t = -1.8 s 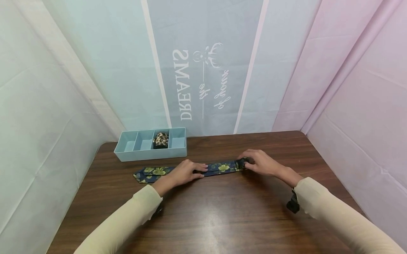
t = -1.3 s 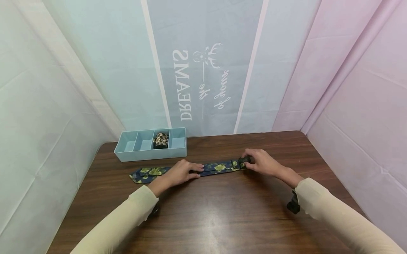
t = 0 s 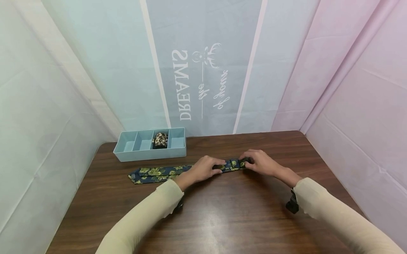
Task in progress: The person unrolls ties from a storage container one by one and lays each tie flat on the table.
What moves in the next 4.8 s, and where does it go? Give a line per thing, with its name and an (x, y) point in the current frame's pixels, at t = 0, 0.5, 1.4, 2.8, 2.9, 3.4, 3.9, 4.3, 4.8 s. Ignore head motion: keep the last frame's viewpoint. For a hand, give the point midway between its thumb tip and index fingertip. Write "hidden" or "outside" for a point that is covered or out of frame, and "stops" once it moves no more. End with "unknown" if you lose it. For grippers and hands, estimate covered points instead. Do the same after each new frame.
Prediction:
navy tie with green flowers: (184, 170) (183, 170) (180, 171) (176, 173) (176, 173) (175, 174) (179, 172) (184, 172) (185, 172)
left hand: (228, 169) (227, 170) (223, 172) (214, 174) (214, 175) (214, 175) (226, 169) (233, 169) (232, 171)

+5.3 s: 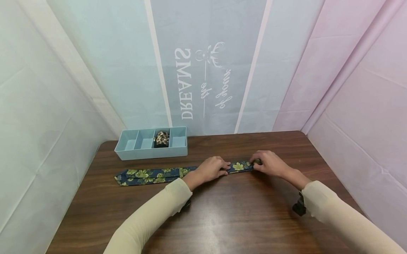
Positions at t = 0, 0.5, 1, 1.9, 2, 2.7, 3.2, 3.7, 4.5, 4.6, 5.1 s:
right hand: (255, 165) (261, 167) (263, 164) (269, 162) (270, 160) (272, 161) (273, 161) (273, 162) (276, 161) (277, 160) (281, 160)

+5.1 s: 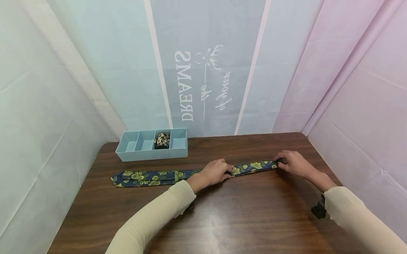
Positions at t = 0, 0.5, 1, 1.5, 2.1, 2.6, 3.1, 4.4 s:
left hand: (236, 176) (236, 175) (236, 176) (235, 175) (222, 171) (200, 168) (178, 168) (131, 170)

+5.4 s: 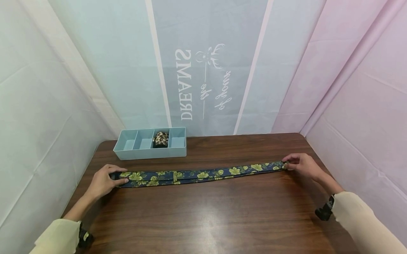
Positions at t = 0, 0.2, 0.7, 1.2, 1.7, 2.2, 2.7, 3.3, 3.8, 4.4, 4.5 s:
navy tie with green flowers: (198, 176) (198, 176) (198, 176) (197, 170) (197, 164) stops
left hand: (127, 178) (128, 178) (126, 176) (123, 168) (124, 162) (124, 162) (126, 164) (127, 166) (125, 165) (114, 154) (115, 152)
right hand: (290, 165) (290, 165) (290, 164) (291, 156) (290, 150) (287, 150) (284, 152) (283, 155) (284, 153) (281, 142) (279, 141)

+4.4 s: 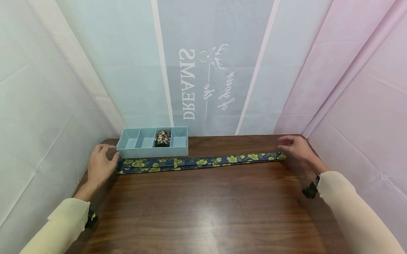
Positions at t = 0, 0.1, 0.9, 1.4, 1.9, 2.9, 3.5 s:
left hand: (116, 152) (117, 150) (142, 137) unknown
right hand: (283, 144) (281, 142) (263, 134) (247, 131) (229, 130) (193, 133) (175, 133)

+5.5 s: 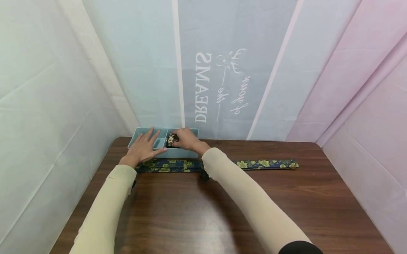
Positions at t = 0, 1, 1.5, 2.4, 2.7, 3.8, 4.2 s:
rolled black floral tie: (173, 140) (172, 139) (174, 134) (183, 140) (189, 145) (210, 169) (212, 176)
right hand: (173, 140) (172, 136) (175, 129) (184, 134) (190, 140) (210, 164) (214, 171)

